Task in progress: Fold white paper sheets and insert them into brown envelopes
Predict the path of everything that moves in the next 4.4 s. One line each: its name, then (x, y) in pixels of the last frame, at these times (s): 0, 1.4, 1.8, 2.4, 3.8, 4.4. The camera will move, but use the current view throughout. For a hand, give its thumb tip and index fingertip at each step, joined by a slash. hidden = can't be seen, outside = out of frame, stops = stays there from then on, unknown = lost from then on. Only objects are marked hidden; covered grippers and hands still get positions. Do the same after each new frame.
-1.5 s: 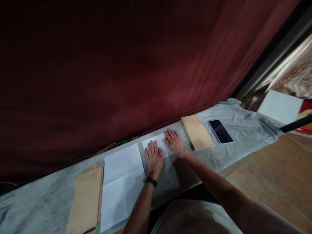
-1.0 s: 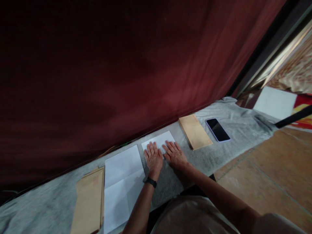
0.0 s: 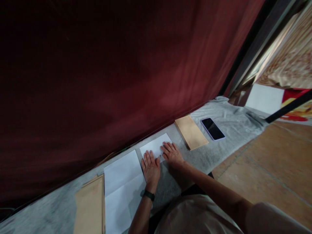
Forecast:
small folded white paper sheet: (156, 148) (162, 148) (160, 153) stops
left hand: (157, 159)/(150, 152) (154, 159)/(147, 155) (151, 166)/(148, 163) unknown
right hand: (163, 155)/(161, 148) (173, 154)/(175, 154) (175, 148)/(174, 148) (166, 157)/(164, 148) (164, 148)/(163, 140) (168, 157)/(165, 148)

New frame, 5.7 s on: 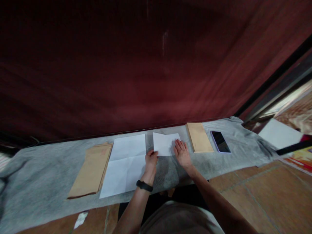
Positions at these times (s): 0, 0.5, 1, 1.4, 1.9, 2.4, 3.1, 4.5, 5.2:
small folded white paper sheet: (167, 144) (174, 132) (167, 145) stops
left hand: (158, 151)/(157, 151) (159, 148)/(161, 147) (157, 152)/(152, 141) (155, 150)/(151, 139) (169, 149)/(166, 142) (166, 150)/(165, 142) (161, 146)/(158, 139) (165, 150)/(164, 142) (166, 146)/(166, 139)
right hand: (175, 150)/(174, 142) (181, 138)/(176, 136) (177, 154)/(173, 158) (172, 146)/(170, 139) (170, 149)/(168, 141) (169, 147)/(167, 141) (171, 146)/(169, 140) (171, 156)/(169, 148) (172, 158)/(167, 152)

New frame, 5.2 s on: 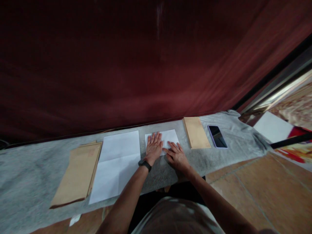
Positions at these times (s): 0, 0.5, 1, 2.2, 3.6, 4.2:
left hand: (162, 142)/(161, 135) (163, 163)/(161, 152) (165, 167)/(161, 155) (162, 162)/(162, 152) (163, 157)/(166, 149) (162, 146)/(162, 138)
right hand: (168, 156)/(163, 150) (169, 155)/(165, 151) (161, 151)/(158, 144) (166, 163)/(162, 153) stops

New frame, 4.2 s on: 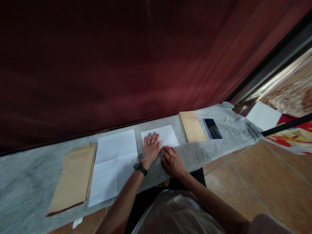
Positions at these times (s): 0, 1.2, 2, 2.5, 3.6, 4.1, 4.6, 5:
left hand: (159, 143)/(158, 135) (161, 159)/(160, 148) (161, 159)/(160, 148) (166, 142)/(162, 133) (157, 148)/(154, 139) (157, 148)/(154, 139) stops
right hand: (164, 159)/(160, 150) (156, 141)/(155, 133) (161, 146)/(159, 138) (166, 148)/(162, 139) (160, 145)/(159, 137) (161, 139)/(160, 132) (170, 136)/(172, 129) (164, 147)/(163, 139)

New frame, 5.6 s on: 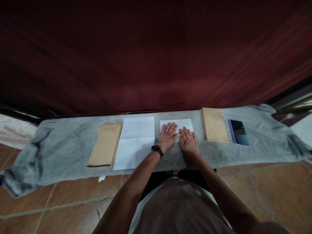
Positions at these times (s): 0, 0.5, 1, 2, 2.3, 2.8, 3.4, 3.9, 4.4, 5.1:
small folded white paper sheet: (177, 130) (177, 130) (177, 130) (180, 127) (186, 132) (179, 141) (179, 144) (180, 140) (181, 136) (179, 135)
left hand: (178, 135)/(177, 126) (175, 133)/(174, 124) (177, 138)/(178, 130) (170, 133)/(168, 125) (169, 138)/(169, 129) (186, 150)/(188, 143) (178, 140)/(179, 133) (168, 151)/(171, 149) (170, 137)/(170, 140) (169, 132)/(169, 130)
right hand: (181, 139)/(180, 131) (181, 139)/(180, 130) (181, 139)/(180, 130) (192, 126)/(192, 129) (198, 129)/(195, 125) (185, 160)/(180, 157) (187, 162)/(180, 158) (189, 156)/(185, 153) (193, 142)/(191, 143) (184, 139)/(184, 130)

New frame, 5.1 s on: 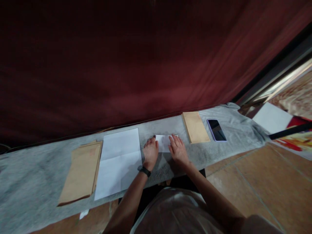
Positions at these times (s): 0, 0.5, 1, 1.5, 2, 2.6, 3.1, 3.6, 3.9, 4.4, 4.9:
left hand: (155, 142)/(155, 140) (167, 149)/(164, 139) (162, 149)/(157, 140) (161, 150)/(157, 141) (154, 151)/(156, 149) (163, 156)/(161, 147) (164, 156)/(163, 145) (169, 160)/(164, 148) (169, 162)/(164, 148) (162, 158)/(161, 147) (165, 151)/(162, 142)
right hand: (170, 147)/(169, 138) (171, 150)/(169, 140) (175, 145)/(176, 137) (173, 140)/(170, 138) (175, 132)/(173, 131) (172, 141)/(167, 141) (165, 152)/(162, 144) (171, 154)/(168, 145) (174, 152)/(175, 142) (168, 161)/(167, 150) (170, 161)/(169, 149)

